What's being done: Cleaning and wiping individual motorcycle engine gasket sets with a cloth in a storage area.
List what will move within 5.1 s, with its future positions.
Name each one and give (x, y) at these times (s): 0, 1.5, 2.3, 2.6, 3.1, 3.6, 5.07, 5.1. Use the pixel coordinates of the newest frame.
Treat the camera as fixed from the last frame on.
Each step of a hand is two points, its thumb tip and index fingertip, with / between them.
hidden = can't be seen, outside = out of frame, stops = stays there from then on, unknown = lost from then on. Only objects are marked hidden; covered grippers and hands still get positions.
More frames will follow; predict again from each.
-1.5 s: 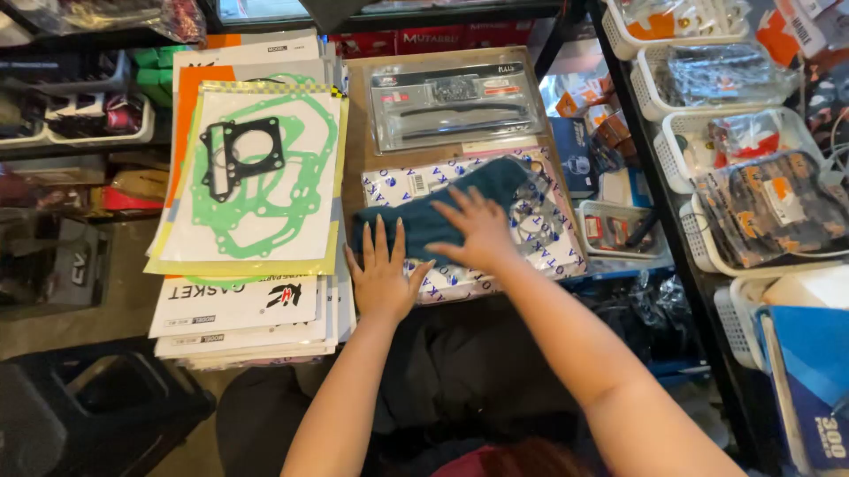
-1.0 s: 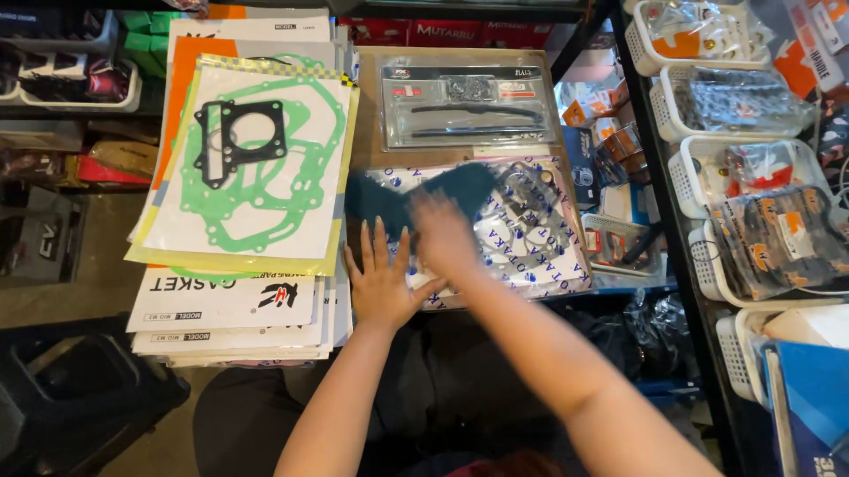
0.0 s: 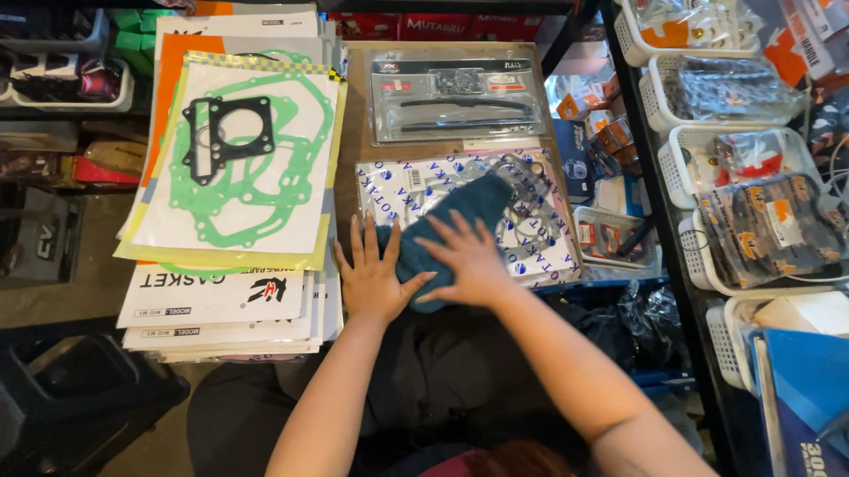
teal cleaning cloth: (448, 228) (592, 199) (488, 242) (528, 203) (457, 244) (415, 189) (524, 228) (524, 226)
yellow-bordered green gasket pack: (239, 159) (388, 151) (470, 220) stops
left hand: (432, 277)/(399, 223) (404, 252)/(424, 249) (427, 284)/(413, 245) (430, 281)/(413, 244) (447, 306)/(415, 244) (449, 312)/(427, 250) (445, 299)/(432, 255) (445, 299)/(432, 254)
right hand: (424, 302)/(417, 242) (624, 216)/(609, 211) (447, 284)/(447, 243) (516, 222)/(543, 189) (436, 295)/(423, 260) (382, 208)/(397, 160) (510, 240)/(534, 205) (513, 238)/(537, 204)

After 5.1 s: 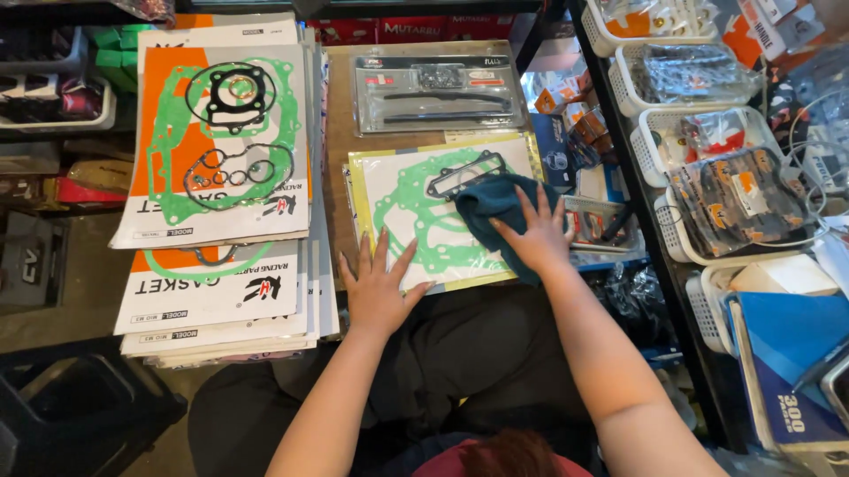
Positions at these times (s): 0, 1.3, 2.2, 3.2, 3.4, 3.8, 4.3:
teal cleaning cloth: (504, 212) (438, 227) (435, 228) (463, 226) (504, 203) (484, 216) (528, 210)
left hand: (431, 287)/(416, 245) (427, 295)/(398, 247) (425, 293)/(405, 250) (435, 291)/(406, 243) stops
right hand: (494, 224)/(516, 190) (411, 283)/(400, 217) (418, 265)/(408, 221) (435, 262)/(448, 219) (475, 219)/(499, 182) (447, 242)/(465, 206) (524, 222)/(553, 196)

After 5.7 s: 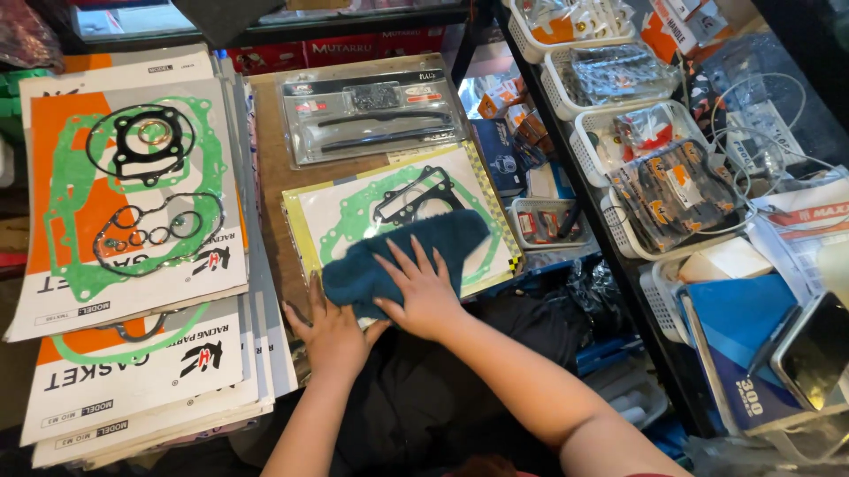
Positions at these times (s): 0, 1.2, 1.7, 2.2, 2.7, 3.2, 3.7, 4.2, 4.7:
teal cleaning cloth: (402, 261) (375, 252) (321, 201) (400, 257) (428, 199) (425, 220) (462, 263) (465, 257) (524, 210)
yellow-bordered green gasket pack: (402, 232) (402, 232) (402, 232) (402, 232) (402, 232) (402, 232) (402, 232) (398, 237) (431, 209)
left hand: (386, 324)/(349, 280) (380, 323)/(355, 276) (388, 318)/(352, 271) (383, 320)/(344, 270) (389, 319)/(348, 270) (390, 318)/(348, 269) (391, 329)/(356, 276) (359, 314)/(360, 274) (319, 258)/(327, 238)
right hand: (376, 304)/(375, 256) (367, 311)/(358, 278) (305, 225)/(297, 197) (376, 299)/(378, 266) (392, 214)/(421, 174) (395, 253)/(407, 210) (491, 296)/(469, 240) (490, 289)/(479, 253) (523, 244)/(519, 244)

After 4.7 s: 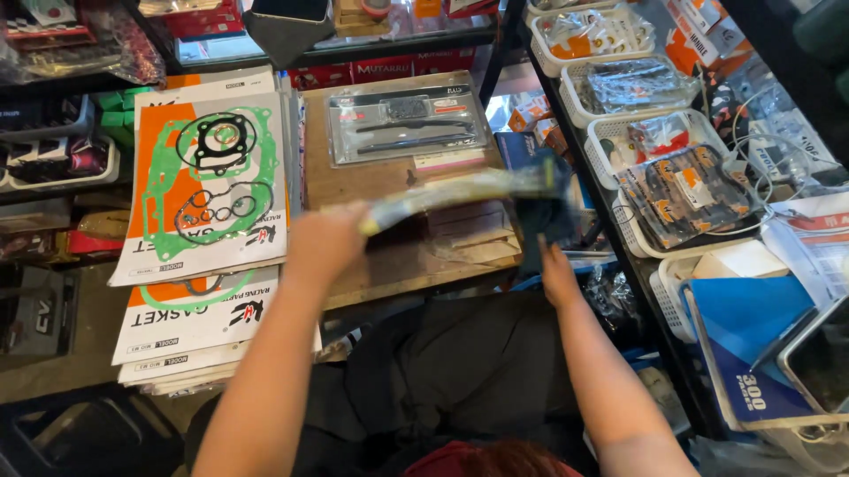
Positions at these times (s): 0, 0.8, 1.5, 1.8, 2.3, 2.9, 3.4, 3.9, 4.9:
teal cleaning cloth: (544, 209) (524, 228) (518, 225) (518, 223) (522, 223) (542, 230) (420, 251) (440, 220) (480, 188)
yellow-bordered green gasket pack: (451, 193) (412, 102) (395, 128) stops
orange and white gasket pack with black O-rings: (207, 186) (207, 186) (207, 186) (212, 189) (290, 141) (425, 242) (415, 248) stops
left hand: (354, 228)/(361, 212) (371, 136)/(380, 126) (343, 203)/(323, 146) (308, 251)/(272, 216) (293, 272)/(300, 228) (408, 335)/(420, 313) (390, 298)/(366, 264) (391, 294)/(367, 261) (393, 294)/(347, 261)
right hand: (540, 239)/(539, 242) (508, 257)/(520, 265) (506, 252)/(515, 255) (502, 250)/(516, 257) (511, 244)/(518, 245) (525, 260)/(542, 253) (412, 283)/(419, 259) (423, 247)/(431, 237) (462, 206)/(474, 190)

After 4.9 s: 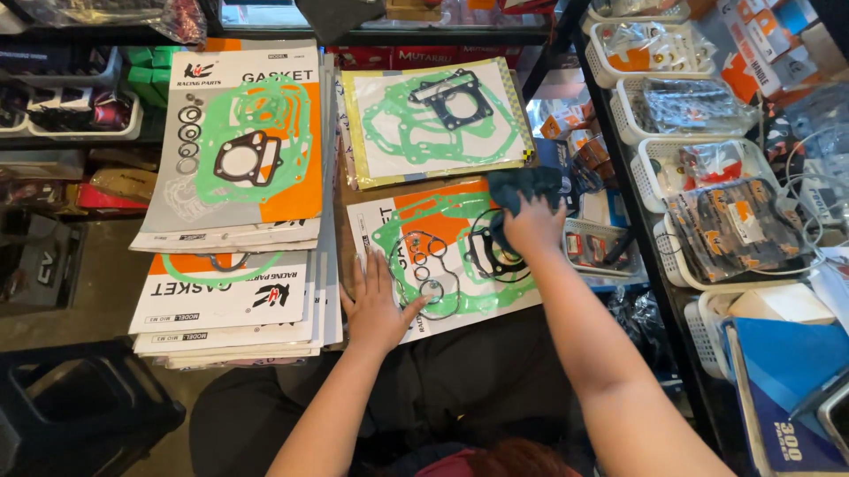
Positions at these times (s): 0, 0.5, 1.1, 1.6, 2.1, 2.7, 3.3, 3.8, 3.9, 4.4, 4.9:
teal cleaning cloth: (525, 196) (390, 247) (412, 290) (405, 268) (563, 249) (493, 246) (411, 223) (541, 202) (528, 216) (475, 242) (492, 271)
left hand: (428, 298)/(382, 257) (419, 297)/(369, 256) (397, 286)/(364, 253) (391, 283)/(364, 254) (425, 299)/(395, 256) (424, 296)/(397, 256) (422, 303)/(396, 268) (428, 295)/(397, 254) stops
right hand: (505, 213)/(518, 197) (381, 271)/(377, 254) (403, 336)/(399, 295) (405, 311)/(390, 274) (548, 267)/(580, 245) (496, 280)/(475, 243) (392, 276)/(374, 236) (493, 210)/(507, 189) (480, 223)/(497, 210) (432, 245)/(436, 215) (445, 333)/(457, 284)

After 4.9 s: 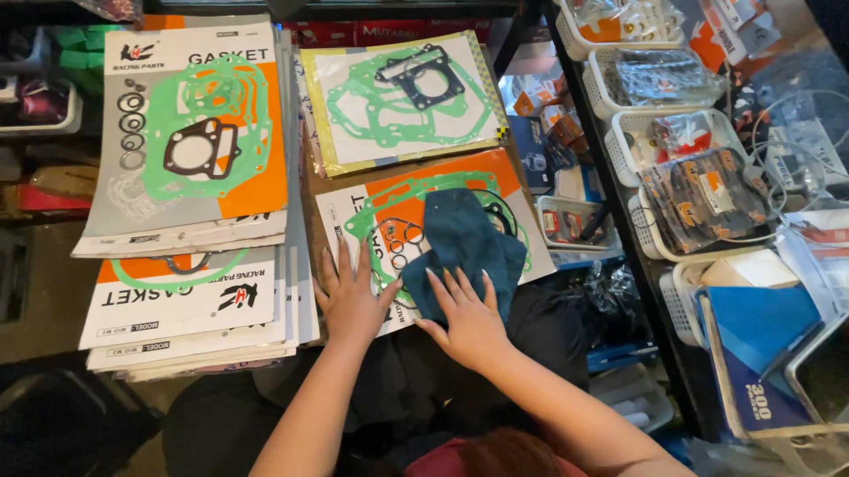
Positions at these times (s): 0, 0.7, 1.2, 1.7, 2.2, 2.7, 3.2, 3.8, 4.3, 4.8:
teal cleaning cloth: (464, 256) (437, 242) (493, 239) (515, 242) (580, 242) (526, 253) (515, 246) (517, 245) (592, 241) (554, 211)
orange and white gasket pack with black O-rings: (434, 240) (434, 240) (434, 240) (437, 252) (517, 258) (504, 19) (422, 86) stops
grey and orange gasket pack with round seals: (188, 133) (188, 133) (188, 133) (188, 133) (188, 133) (188, 133) (188, 133) (212, 148) (354, 99) (442, 229)
left hand: (400, 284)/(365, 244) (398, 287)/(356, 248) (401, 285)/(358, 247) (438, 330)/(415, 274) (392, 300)/(420, 264) (399, 112)/(430, 89) (396, 181)/(382, 150) (297, 223)/(266, 203) (295, 266)/(306, 251) (425, 320)/(417, 298)
right hand: (419, 323)/(430, 272) (390, 253)/(378, 234) (442, 229)/(464, 193) (562, 227)/(537, 208) (575, 220)/(560, 209) (558, 222)/(553, 216) (554, 217)/(548, 216) (557, 215)/(547, 216) (673, 238)/(662, 214) (581, 229)/(592, 206)

